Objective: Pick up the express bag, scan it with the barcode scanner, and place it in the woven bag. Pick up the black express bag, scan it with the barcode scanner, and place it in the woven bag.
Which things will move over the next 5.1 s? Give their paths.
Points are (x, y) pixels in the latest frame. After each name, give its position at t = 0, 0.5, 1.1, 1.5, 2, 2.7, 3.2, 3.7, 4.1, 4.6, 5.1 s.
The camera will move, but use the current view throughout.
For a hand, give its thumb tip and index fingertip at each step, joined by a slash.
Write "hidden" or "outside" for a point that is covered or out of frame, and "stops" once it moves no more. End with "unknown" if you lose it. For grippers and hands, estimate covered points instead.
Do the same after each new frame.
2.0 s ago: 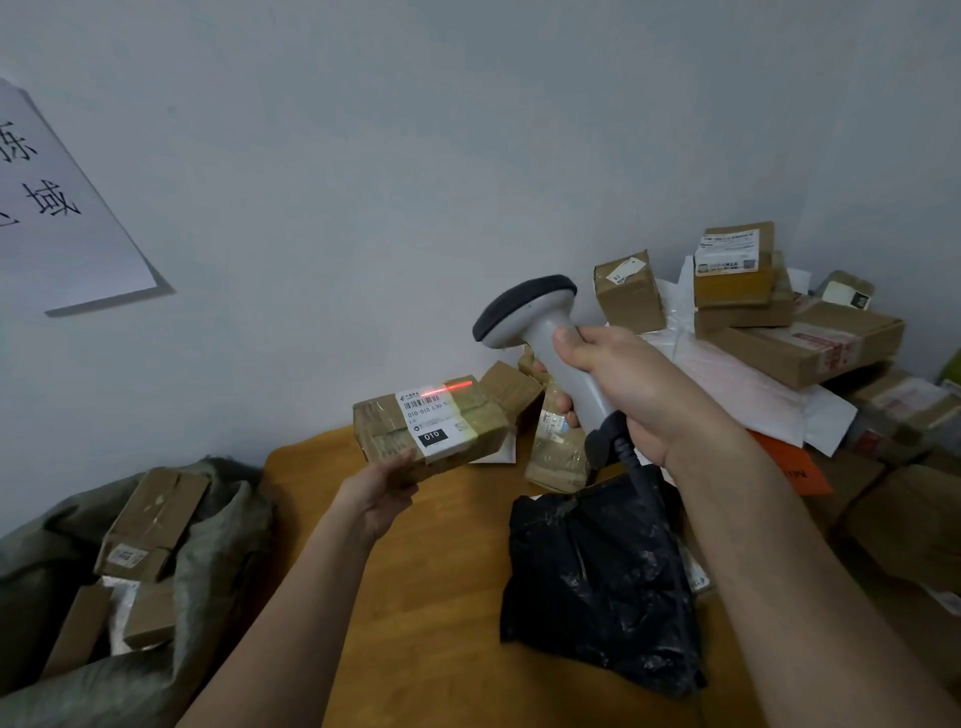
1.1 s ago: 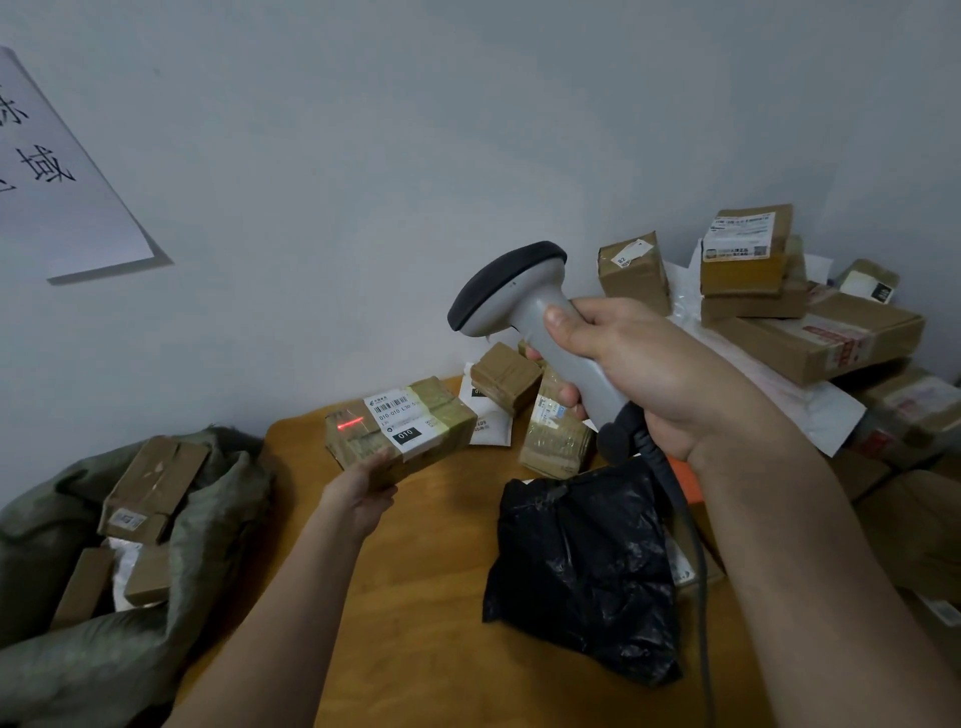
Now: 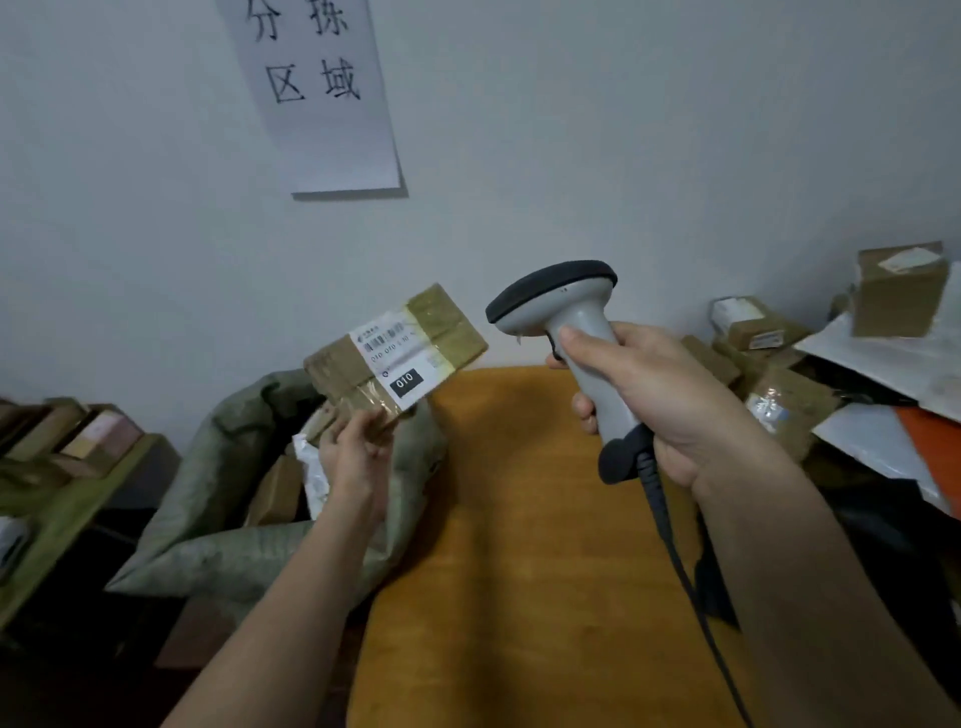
grey barcode scanner: (580, 333) (414, 376) (526, 381) (756, 395) outside (935, 445) (788, 490) (776, 487) (757, 491) (760, 498) (707, 502)
flat taped cardboard box: (396, 357) (233, 446) (309, 432) (316, 448) stops
black plastic express bag: (871, 563) (871, 563) (871, 563) (871, 563) (821, 572) (672, 517) (655, 583) (646, 579) (655, 588) (578, 606) (598, 567)
left hand: (381, 411)/(365, 411) (265, 455)/(205, 488) (333, 451)/(299, 429) (598, 450)/(594, 417) (752, 647)/(763, 579) (646, 579)/(651, 575) (642, 640)/(632, 665) (643, 654)/(612, 593) (638, 661)/(623, 615) (582, 603)/(559, 579) (584, 649)/(561, 588)
right hand: (553, 324)/(548, 348) (390, 378)/(397, 395) (506, 379)/(508, 388) (732, 392)/(730, 403) outside (909, 439)/(895, 444) (765, 475)/(761, 497) (755, 470)/(751, 498) (751, 470)/(738, 500) (755, 477)/(738, 506) (702, 481)/(688, 502)

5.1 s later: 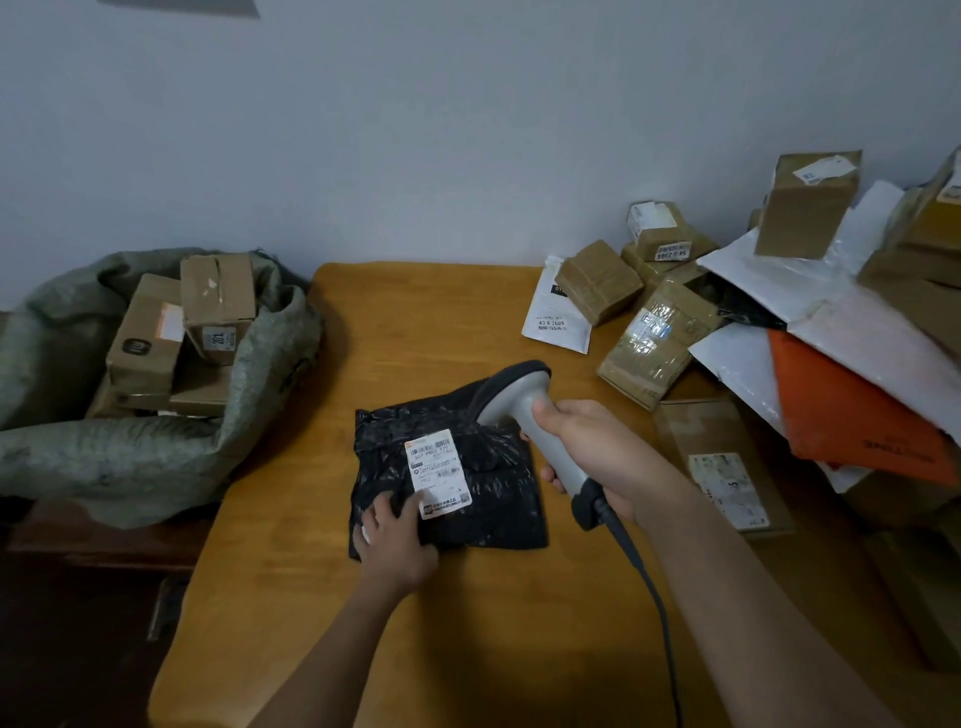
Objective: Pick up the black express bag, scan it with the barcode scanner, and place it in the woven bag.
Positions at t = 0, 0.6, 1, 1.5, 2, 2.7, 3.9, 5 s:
grey barcode scanner: (535, 417) (528, 402) (548, 402) (572, 394) (598, 382) (488, 328) (137, 319) (327, 315)
black plastic express bag: (447, 473) (450, 474) (448, 475) (452, 466) (448, 458) (378, 409) (109, 357) (109, 367)
green woven bag: (150, 387) (150, 387) (150, 387) (150, 387) (150, 387) (150, 387) (249, 405) (175, 385)
left hand: (426, 545)/(417, 490) (426, 525)/(355, 527) (426, 537)/(381, 544) (421, 527)/(412, 499) (423, 507)/(408, 478) (314, 468)/(304, 431) outside (139, 329)/(152, 327)
right hand: (529, 395)/(520, 416) (523, 384)/(512, 397) (544, 386)/(529, 403) (569, 380)/(549, 396) (595, 366)/(570, 388) (442, 330)/(458, 340) (110, 347)/(126, 336) (295, 322)/(309, 325)

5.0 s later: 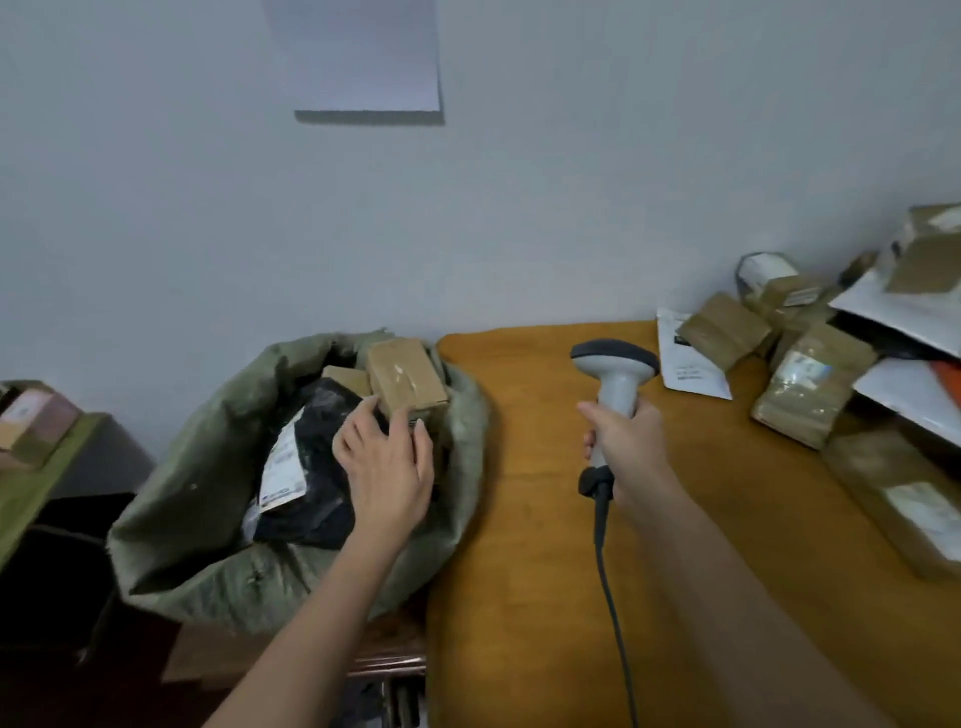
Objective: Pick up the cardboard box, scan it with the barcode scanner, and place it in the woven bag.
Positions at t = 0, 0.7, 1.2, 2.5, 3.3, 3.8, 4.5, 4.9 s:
grey barcode scanner: (616, 393) outside outside (892, 421) (958, 401) outside outside outside
long taped cardboard box: (812, 384) (812, 384) (817, 381) (777, 426) (761, 410) (781, 419) (638, 401) (623, 404)
left hand: (416, 424)/(406, 419) (795, 429)/(779, 409) (855, 419)/(802, 353) (797, 401)/(822, 425) (767, 424)/(682, 373) (790, 381)/(766, 382) (636, 395)/(596, 404) (620, 405)/(577, 407)
right hand: (582, 403)/(590, 404) outside (958, 376)/(959, 373) (852, 435)/(866, 410) (898, 430)/(942, 377) (915, 404)/outside outside/(943, 373) outside

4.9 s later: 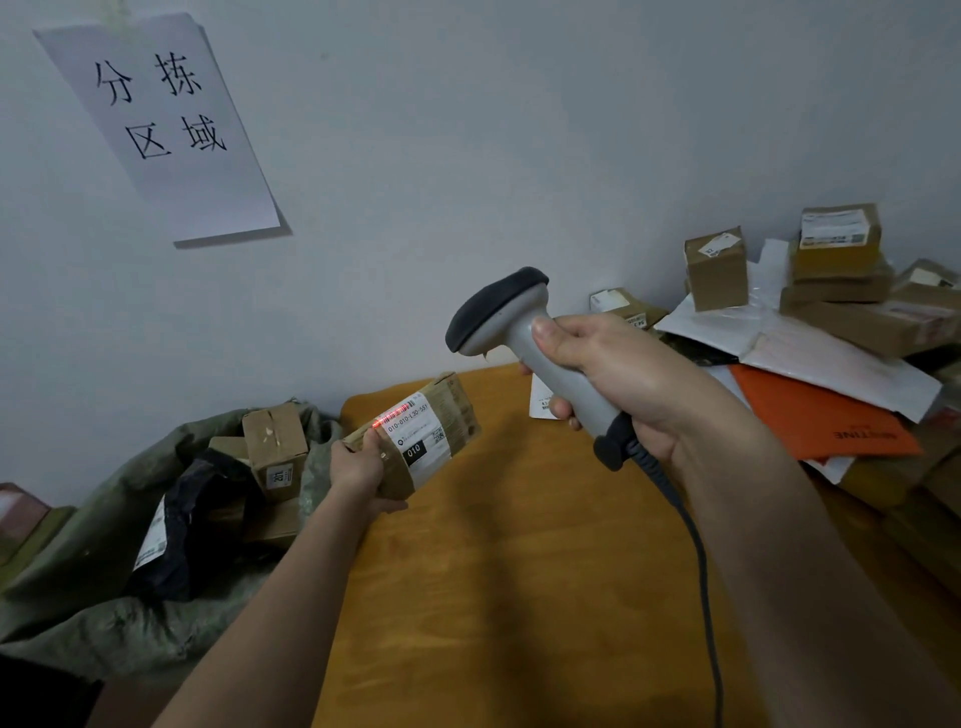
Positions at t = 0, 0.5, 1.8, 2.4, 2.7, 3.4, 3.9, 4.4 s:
grey barcode scanner: (529, 339) (584, 325) (229, 435) (221, 433) (340, 407) (688, 335) (646, 334) (639, 352)
long taped cardboard box: (416, 435) (456, 431) (138, 473) hidden hidden hidden hidden hidden
green woven bag: (177, 543) (177, 543) (290, 552) (295, 542) (253, 511) stops
left hand: (378, 435)/(359, 442) (393, 437)/(416, 449) (59, 587)/(37, 579) (87, 566)/(79, 564) (194, 484)/(182, 469) (544, 401)/(533, 379) (592, 367)/(582, 338) (595, 376)/(571, 345)
right hand: (528, 320)/(515, 355) (543, 334)/(553, 347) (187, 441)/(216, 446) (198, 443)/(207, 448) (315, 413)/(327, 415) (661, 339)/(668, 341) (625, 339)/(634, 334) (618, 357)/(624, 354)

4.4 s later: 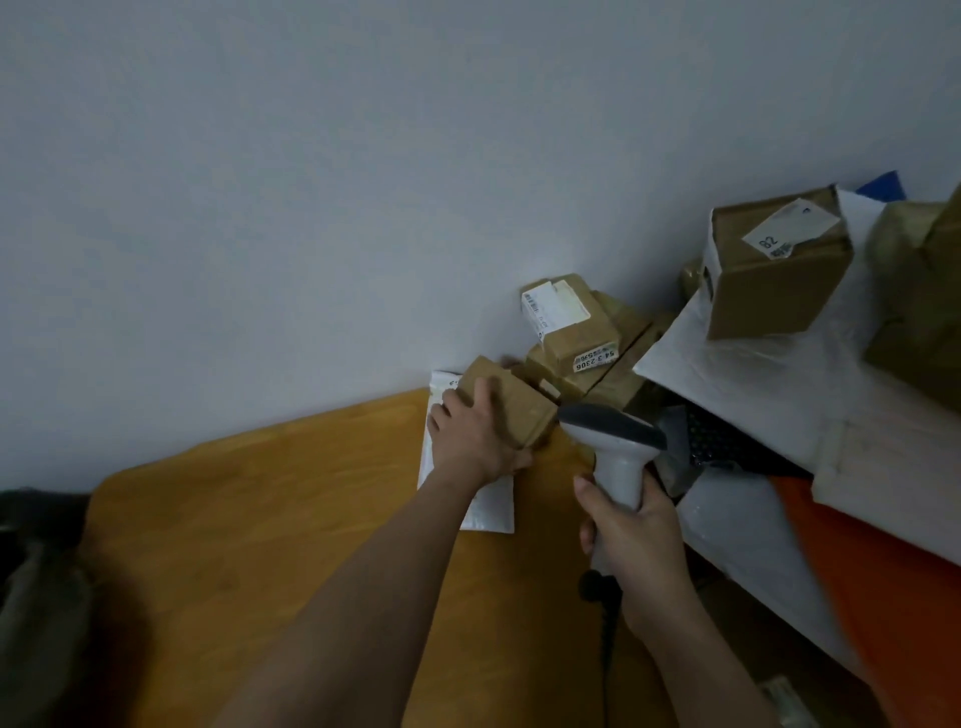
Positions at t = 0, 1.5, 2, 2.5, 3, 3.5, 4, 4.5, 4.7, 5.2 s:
grey barcode scanner: (616, 468) outside outside hidden hidden hidden hidden hidden hidden hidden
small cardboard box with red-marked label: (505, 405) outside outside (380, 595) (336, 566) (342, 563) (336, 616) (243, 640) (109, 681) outside
right hand: (573, 476)/(585, 467) outside outside unknown

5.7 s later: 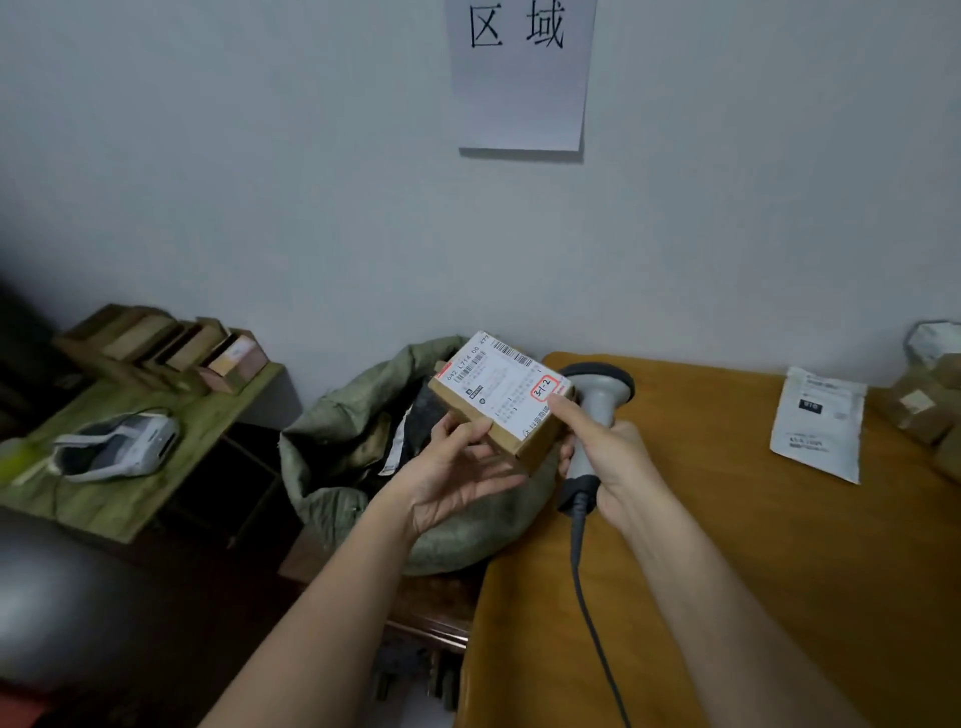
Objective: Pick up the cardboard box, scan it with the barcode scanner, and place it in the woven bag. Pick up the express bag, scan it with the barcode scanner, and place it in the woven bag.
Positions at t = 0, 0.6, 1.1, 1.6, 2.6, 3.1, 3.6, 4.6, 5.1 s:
grey barcode scanner: (596, 408) (448, 374) (399, 395) (520, 402) (687, 446) outside outside outside outside
small cardboard box with red-marked label: (500, 396) (389, 377) (334, 444) (334, 444) (334, 444) hidden hidden hidden hidden
small white express bag: (818, 423) (818, 423) (818, 423) (818, 423) (818, 423) (818, 423) (812, 418) (766, 530) (754, 583)
green woven bag: (413, 462) (442, 461) (449, 458) (453, 463) (411, 449) stops
left hand: (496, 419)/(486, 409) (311, 451)/(308, 444) (280, 436)/(283, 386) (337, 431)/(356, 405) (481, 442)/(478, 401) (742, 476)/(745, 430) (844, 514)/(837, 451) (768, 587)/(770, 567) (769, 598)/(728, 575)
right hand: (544, 396)/(551, 416) (404, 363)/(428, 383) (360, 397)/(392, 407) (486, 406)/(501, 413) (649, 454)/(664, 452) outside outside outside outside

